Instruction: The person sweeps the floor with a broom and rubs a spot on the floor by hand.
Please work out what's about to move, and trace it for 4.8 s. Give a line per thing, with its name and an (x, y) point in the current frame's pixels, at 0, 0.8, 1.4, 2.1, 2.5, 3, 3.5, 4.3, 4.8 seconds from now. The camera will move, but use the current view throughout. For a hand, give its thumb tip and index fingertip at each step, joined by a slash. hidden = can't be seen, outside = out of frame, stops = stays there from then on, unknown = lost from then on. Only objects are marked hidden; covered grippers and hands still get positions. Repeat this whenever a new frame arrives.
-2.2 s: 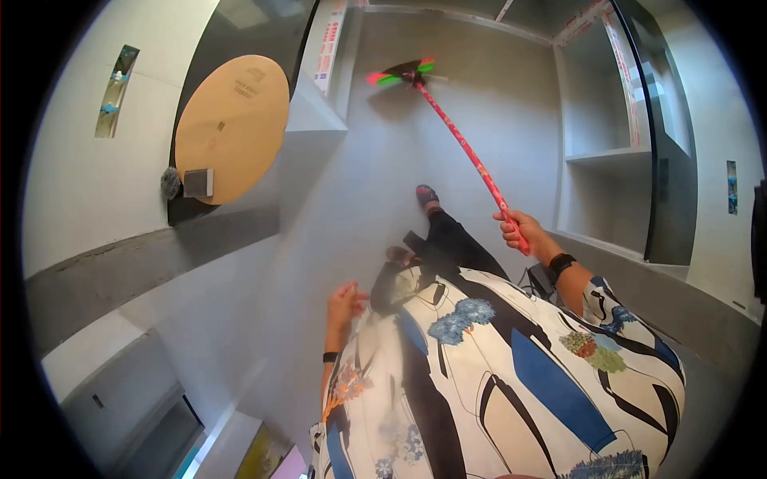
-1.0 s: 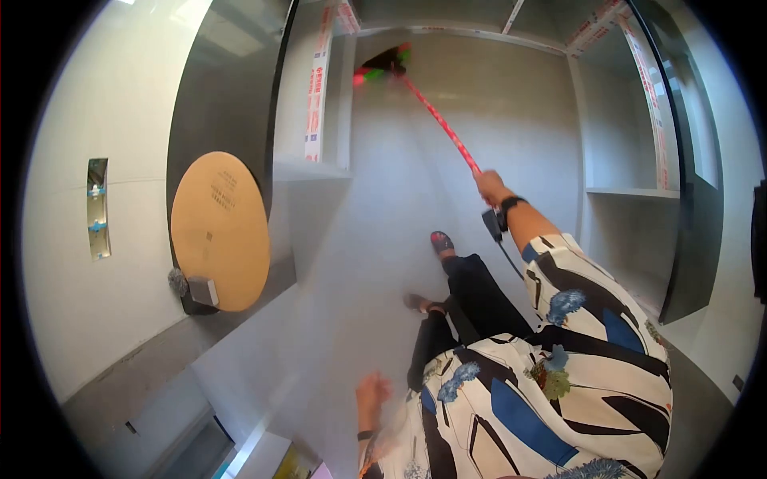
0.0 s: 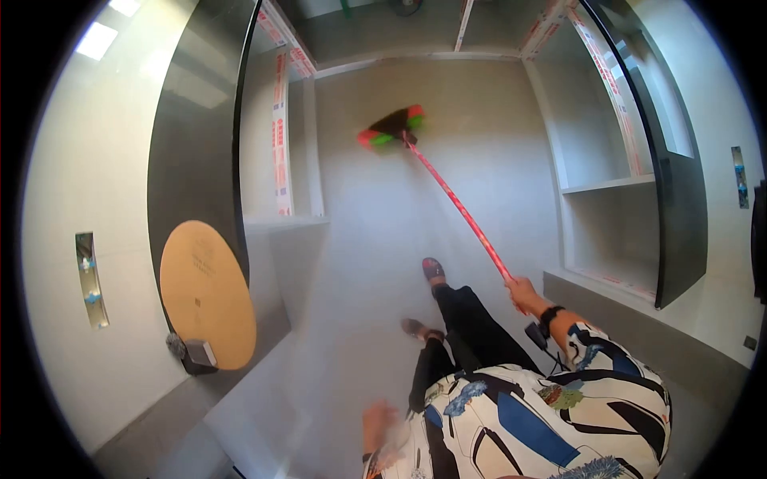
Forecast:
red-handled broom with pink and green bristles: (448, 190) (472, 199) (487, 208) (494, 123) (520, 172) (515, 126) (500, 261) (455, 196) (450, 331)
left hand: (381, 402)/(391, 409) (382, 390)/(388, 393) (386, 411)/(381, 406) (414, 361)/(411, 361) (406, 369)/(407, 372) (420, 369)/(418, 370) (378, 398)/(375, 394) (377, 416)/(379, 411) (344, 422)/(344, 418)
right hand: (505, 277)/(507, 288) (518, 281)/(519, 292) (526, 290)/(527, 304) (521, 181)/(523, 199) (547, 262)/(545, 277) (529, 180)/(526, 183) (532, 358)/(534, 344) (474, 260)/(472, 257) (483, 398)/(483, 388)

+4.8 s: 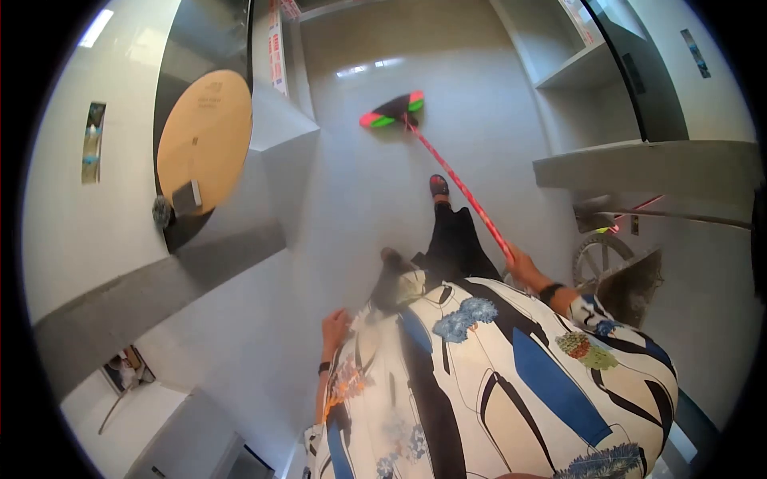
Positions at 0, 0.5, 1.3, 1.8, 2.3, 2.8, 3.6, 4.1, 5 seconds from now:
red-handled broom with pink and green bristles: (452, 174) (431, 182) (405, 175) (372, 179) (356, 197) (288, 181) (251, 212) (242, 223) (252, 271)
left hand: (345, 311)/(345, 310) (335, 331)/(339, 334) (352, 348)/(358, 352) (332, 332)/(339, 331) (339, 355)/(344, 354) (338, 352)/(346, 351) (364, 367)/(368, 362) (352, 355)/(358, 352) (272, 296)/(284, 298)
right hand: (508, 256)/(504, 242) (490, 260)/(488, 246) (488, 249)/(482, 230) (451, 245)/(446, 223) (452, 232)/(442, 212) (372, 168)/(362, 156) (298, 197)/(304, 193) (304, 212)/(312, 207) (363, 309)/(365, 298)

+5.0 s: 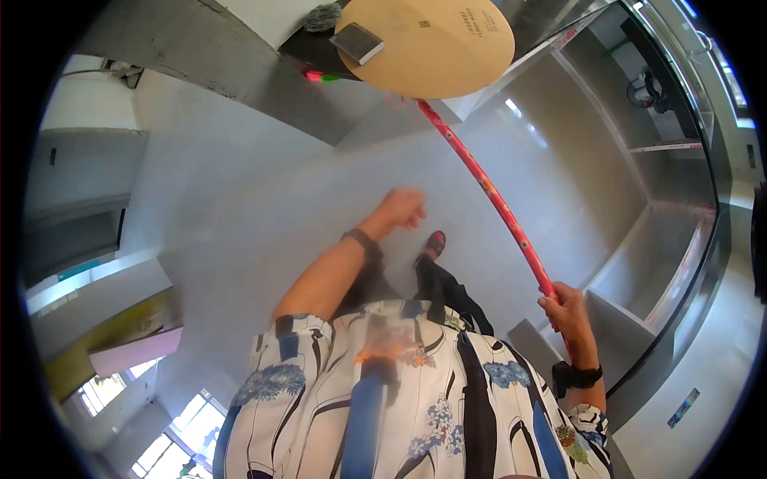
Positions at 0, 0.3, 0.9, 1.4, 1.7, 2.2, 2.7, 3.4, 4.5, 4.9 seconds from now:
red-handled broom with pink and green bristles: (475, 169) (491, 163) (482, 155) (472, 142) (471, 156) (488, 228) (490, 169) (503, 235) (537, 231) (536, 236)
left hand: (423, 195)/(423, 208) (379, 249)/(377, 259) (354, 272)/(356, 282) (356, 293)/(359, 299) (358, 308)/(360, 312) (361, 299)/(364, 303) (364, 299)/(365, 301) (381, 281)/(380, 285) (390, 266)/(386, 270) (399, 270)/(395, 274)
right hand: (543, 300)/(543, 295) (558, 283)/(559, 280) (541, 241)/(544, 245) (514, 202)/(518, 208) (496, 208)/(503, 216) (520, 298)/(522, 304) (503, 224)/(506, 228) (539, 315)/(541, 309) (554, 303)/(554, 300) (542, 296)/(539, 301)

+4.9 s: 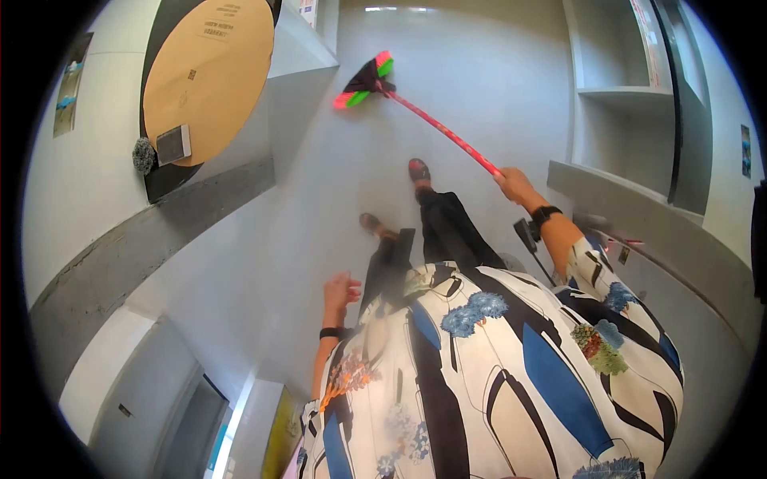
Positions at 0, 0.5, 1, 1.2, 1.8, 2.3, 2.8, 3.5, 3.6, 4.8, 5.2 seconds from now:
red-handled broom with pink and green bristles: (439, 126) (470, 157) (492, 132) (494, 174) (545, 151) (511, 196) (518, 202) (539, 144) (537, 142) (482, 129) (461, 111)
left hand: (347, 273)/(351, 275) (342, 291)/(346, 292) (350, 273)/(351, 273) (348, 266)/(348, 267) (371, 246)/(368, 249) (333, 272)/(327, 259) (334, 248)/(334, 255) (370, 249)/(368, 254) (372, 248)/(371, 252) (383, 218)/(379, 217) (445, 204)/(440, 207)
right hand: (495, 174)/(499, 179) (525, 219)/(521, 223) (514, 183)/(513, 191) (522, 235)/(521, 244) (541, 186)/(540, 191) (511, 245)/(506, 247) (520, 252)/(512, 256) (528, 172)/(526, 178) (527, 172)/(525, 177) (486, 175)/(484, 177) (453, 159)/(452, 143)

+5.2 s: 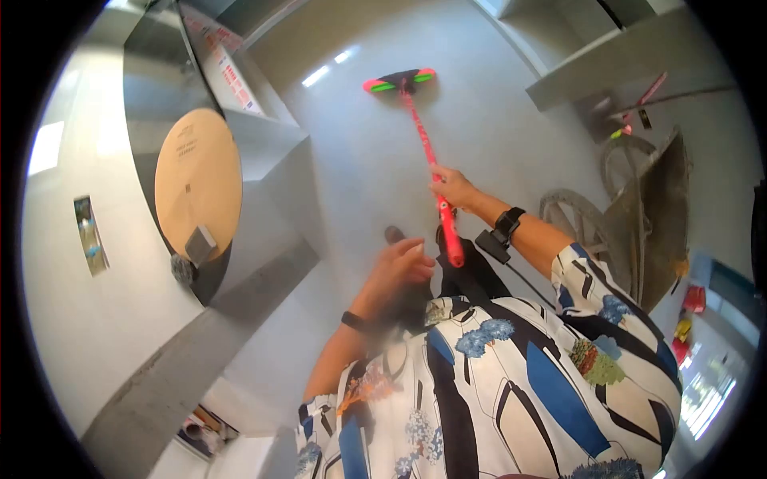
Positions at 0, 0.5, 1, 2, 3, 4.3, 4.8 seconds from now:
red-handled broom with pink and green bristles: (423, 135) (410, 150) (408, 202) (432, 190) (409, 190) (446, 189) (438, 205)
left hand: (418, 246)/(423, 244) (414, 258)/(422, 258) (390, 366)/(397, 359) (403, 341)/(407, 336) (378, 361)/(395, 356) (386, 329)/(392, 323) (402, 288)/(400, 292)
right hand: (431, 186)/(427, 169) (421, 189)/(412, 181) (406, 266)/(406, 261) (422, 246)/(424, 243) (400, 249)/(403, 247) (427, 238)/(425, 235) (449, 180)/(450, 174)

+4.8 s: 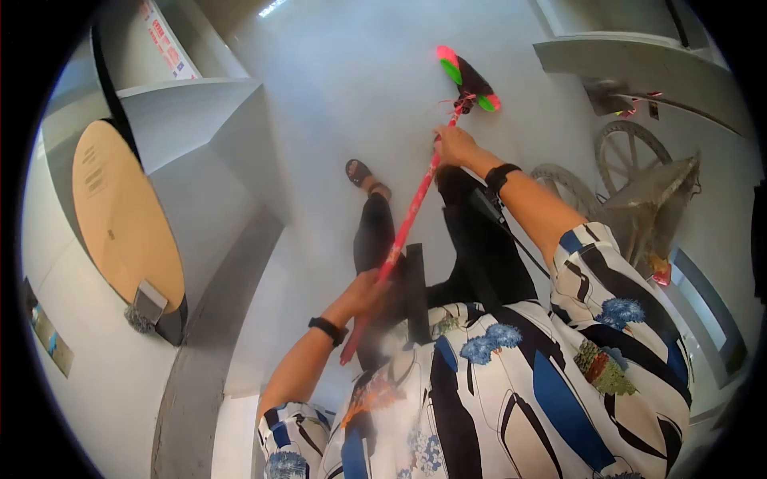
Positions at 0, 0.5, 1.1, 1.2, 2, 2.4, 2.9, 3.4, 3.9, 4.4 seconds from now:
red-handled broom with pink and green bristles: (427, 180) (481, 198) (508, 219) (507, 222) (503, 228) (504, 220) (507, 202) (508, 197) (501, 207) (504, 209)
left hand: (389, 282)/(387, 285) (465, 261)/(467, 257) (505, 256)/(509, 249) (507, 258)/(508, 252) (504, 252)/(504, 248) (502, 252)/(501, 251) (499, 250)/(501, 243) (498, 250)/(499, 245) (496, 249)/(495, 247) (492, 243)/(492, 237)
right hand: (438, 145)/(438, 136) (450, 124)/(447, 105) (436, 135)/(432, 106) (431, 140)/(425, 111) (412, 135)/(409, 140) (420, 108)/(416, 112) (421, 105)/(420, 111) (431, 101)/(435, 103) (414, 104)/(428, 110) (424, 108)/(426, 114)

